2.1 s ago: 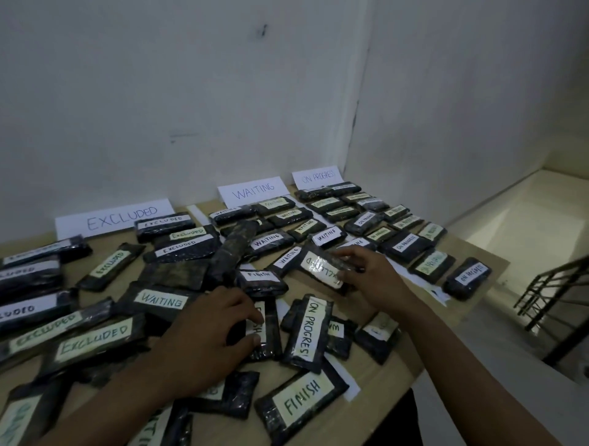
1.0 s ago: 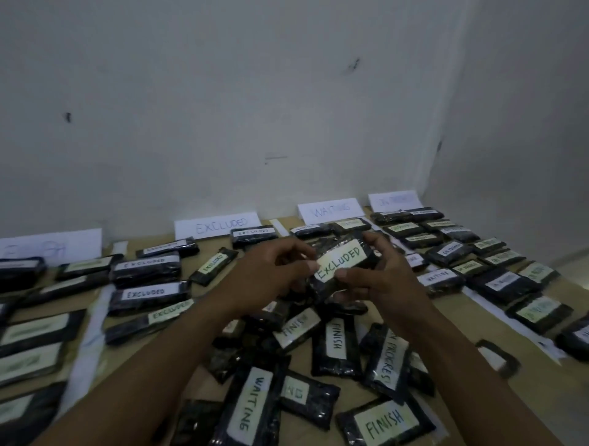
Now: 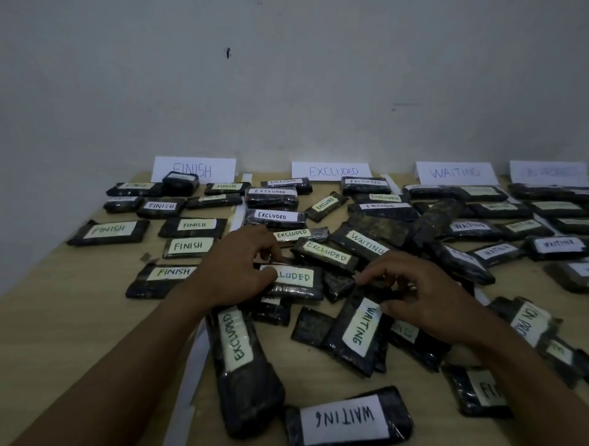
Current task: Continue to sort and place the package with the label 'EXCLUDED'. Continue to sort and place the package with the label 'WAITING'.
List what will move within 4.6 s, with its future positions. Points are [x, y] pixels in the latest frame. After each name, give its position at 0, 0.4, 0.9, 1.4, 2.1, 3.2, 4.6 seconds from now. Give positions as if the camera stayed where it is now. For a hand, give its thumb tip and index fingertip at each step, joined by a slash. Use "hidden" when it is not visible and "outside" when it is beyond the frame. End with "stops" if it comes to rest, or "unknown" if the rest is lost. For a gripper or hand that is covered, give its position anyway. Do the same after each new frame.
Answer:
black package with blue WAITING label: [361, 328] [365, 326] [396, 259] [400, 249] outside outside outside
black package with ON PROGRES label: [526, 326] [526, 326] [526, 326] [526, 326] [526, 326] [533, 328] outside
left hand: [274, 269]/[278, 262] [282, 271]/[287, 263] [298, 270]/[298, 265] [319, 282]/[321, 280] [497, 349]/[513, 320] [482, 335]/[489, 325] outside
right hand: [375, 302]/[359, 279] [379, 320]/[354, 285] [388, 290]/[394, 233] [398, 263]/[408, 226] outside [509, 338]/[522, 281] outside

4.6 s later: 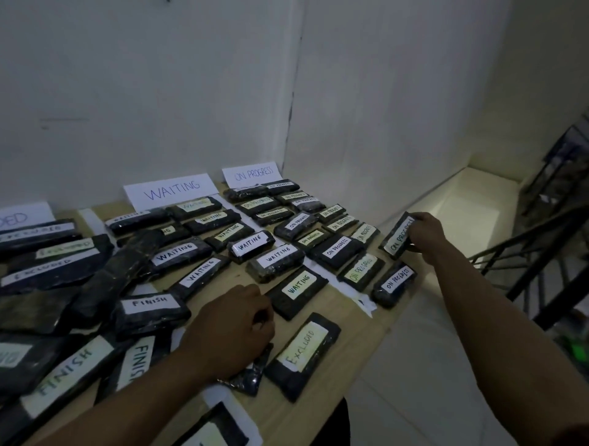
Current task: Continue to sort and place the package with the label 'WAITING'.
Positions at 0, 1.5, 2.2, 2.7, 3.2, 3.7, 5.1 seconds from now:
black package with ON PROGRES label: [399, 235] [387, 254] stops
small black package with WAITING label: [248, 366] [205, 312] [219, 293] [253, 275] [217, 306] [212, 314] [212, 314]
black package with faint EXCLUDED label: [303, 351] [303, 351] [303, 351] [303, 351] [303, 351] [303, 351] [249, 345]
black package with white FINISH label: [150, 309] hidden hidden [169, 319] [140, 299] [115, 359] [95, 356]
left hand: [273, 316]/[272, 319] [195, 222]/[228, 275] [204, 288]/[197, 274] [168, 344]/[189, 301] [146, 313]/[155, 284] [85, 382]/[123, 364] [114, 384]/[129, 349]
right hand: [411, 227]/[404, 215] [232, 312]/[232, 297] [238, 282]/[242, 267] [267, 279]/[269, 241] [229, 295]/[236, 265] [253, 313]/[252, 296] [248, 348]/[269, 291]

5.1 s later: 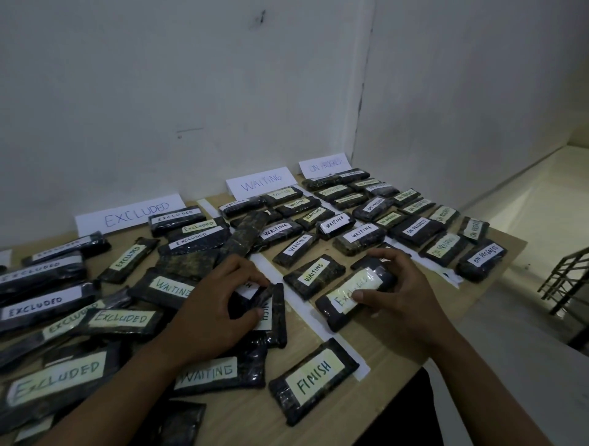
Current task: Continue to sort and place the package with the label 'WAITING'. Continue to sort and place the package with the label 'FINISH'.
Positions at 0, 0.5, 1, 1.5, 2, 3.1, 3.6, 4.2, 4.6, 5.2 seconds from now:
black package with faint EXCLUDED label: [354, 292] [248, 233] [117, 258] [127, 275] stops
black package with green WAITING label: [168, 290] [168, 290] [168, 290] [168, 290] [158, 293] [55, 280] [56, 323] [216, 268] [348, 289] [345, 300]
left hand: [265, 307]/[270, 286] [153, 224]/[162, 224] [94, 290]/[79, 280] [120, 303]/[128, 280] [125, 302]/[130, 282] [14, 274]/[11, 261] [27, 363]/[12, 321] [116, 310]/[136, 294] [251, 321]/[251, 295] [238, 317]/[242, 297]
right hand: [353, 296]/[366, 253] [258, 225]/[272, 206] [127, 252]/[130, 236] [194, 275]/[167, 260] [151, 322]/[174, 287] [74, 315]/[63, 246] [98, 306]/[85, 266] [240, 257]/[246, 224] [360, 279]/[372, 258] [360, 289]/[357, 277]

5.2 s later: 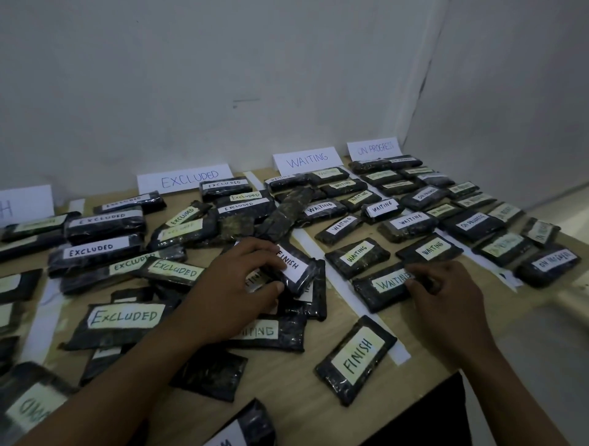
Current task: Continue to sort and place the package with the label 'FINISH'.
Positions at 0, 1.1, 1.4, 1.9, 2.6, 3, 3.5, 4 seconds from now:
long rounded black package with WAITING label: [285, 214] [323, 189] [373, 204] [457, 215] [470, 282] [470, 283] [464, 286] [464, 286]
black package with white FINISH label: [290, 267] [290, 267] [290, 267] [290, 267] [290, 267] [290, 267] [290, 267] [266, 280]
left hand: [285, 283]/[289, 266] [280, 178]/[293, 187] [319, 192]/[335, 204] [430, 269]/[434, 266] [413, 318]/[420, 298] [408, 318]/[418, 299] [252, 293]/[262, 281] [233, 287]/[231, 235]
right hand: [407, 276]/[404, 264] [395, 278]/[405, 268] [413, 264]/[416, 265] [478, 244]/[465, 216] [495, 253]/[505, 262] [498, 254]/[518, 253] [317, 271]/[320, 238] [271, 300]/[266, 251]

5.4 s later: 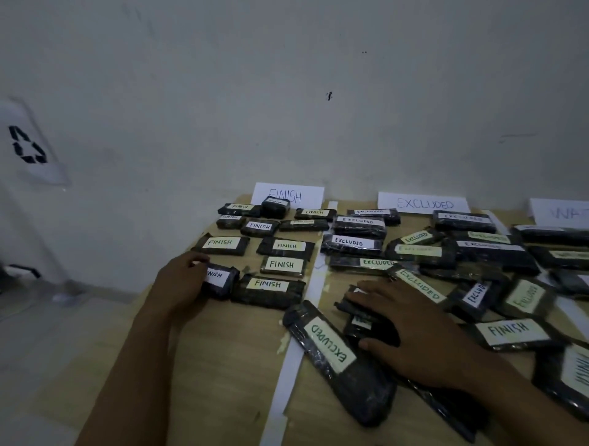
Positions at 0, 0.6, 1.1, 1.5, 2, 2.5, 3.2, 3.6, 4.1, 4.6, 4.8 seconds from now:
flat black package with EXCLUDED label: [465, 273] [465, 273] [465, 273] [465, 270] [497, 247] [492, 241] hidden hidden hidden hidden hidden
slim black package with green EXCLUDED label: [420, 287] [420, 287] [420, 287] [420, 287] [437, 294] [433, 298] [455, 299] [462, 297] [457, 297] [489, 295] [491, 297]
long thin black package with EXCLUDED label: [368, 264] [368, 264] [368, 264] [368, 264] [368, 264] [368, 264] [368, 264] [371, 265] [374, 266] [379, 266] [381, 266]
small black package with white FINISH label: hidden hidden [448, 323] [448, 323] [448, 323] [448, 323] [448, 323] [448, 323] [448, 323] [447, 322] [448, 310]
left hand: [199, 262]/[210, 256] [258, 260]/[262, 254] [408, 282]/[412, 274] [437, 304]/[445, 279] [443, 303]/[442, 281] [434, 299]/[441, 278] [438, 281]/[436, 280] [419, 264]/[425, 261] [350, 277]/[354, 258] [444, 310]/[422, 273] [466, 347]/[425, 286]
right hand: [354, 339]/[343, 284] [385, 320]/[375, 266] [502, 279]/[496, 274] [488, 284]/[478, 259] [538, 252]/[517, 255] [497, 278]/[514, 274] [474, 279]/[472, 284] [481, 294]/[483, 284] [493, 304]/[491, 296] [512, 287]/[512, 285] [509, 289]/[511, 289]

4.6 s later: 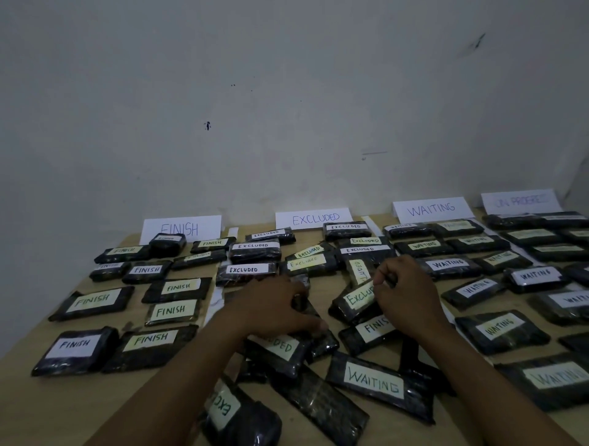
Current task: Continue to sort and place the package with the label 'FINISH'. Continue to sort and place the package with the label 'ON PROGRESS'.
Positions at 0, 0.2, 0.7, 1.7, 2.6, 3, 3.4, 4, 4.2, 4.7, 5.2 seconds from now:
black package with green EXCLUDED label: [279, 349] [279, 349] [279, 349] [279, 349] [279, 349] [279, 349] [279, 349] [284, 309] [284, 307] [298, 348] hidden
small black package with white FINISH label: [318, 338] [318, 326] [300, 285] [253, 257] [95, 435] [90, 432] stops
flat black package with ON PROGRESS label: [322, 403] [322, 403] [322, 403] [322, 403] [322, 403] [321, 407] [326, 395] [329, 351] [338, 342] [316, 315] [284, 322]
left hand: [326, 322]/[310, 288] [346, 353]/[316, 300] [300, 276]/[312, 261] [253, 249]/[251, 240] [119, 402]/[136, 391] [161, 370]/[168, 355] [277, 317]/[284, 310] [276, 305]/[281, 303] [277, 306]/[282, 304] [292, 313]/[298, 303] [285, 320]/[272, 265]
right hand: [378, 285]/[376, 284] [377, 287]/[377, 288] [376, 287]/[372, 284] [325, 283]/[320, 276] [292, 364]/[277, 361] [292, 417]/[294, 373] [291, 392]/[293, 351] [322, 316]/[319, 319] [334, 311]/[327, 301] [333, 315]/[331, 283] [311, 320]/[312, 298]

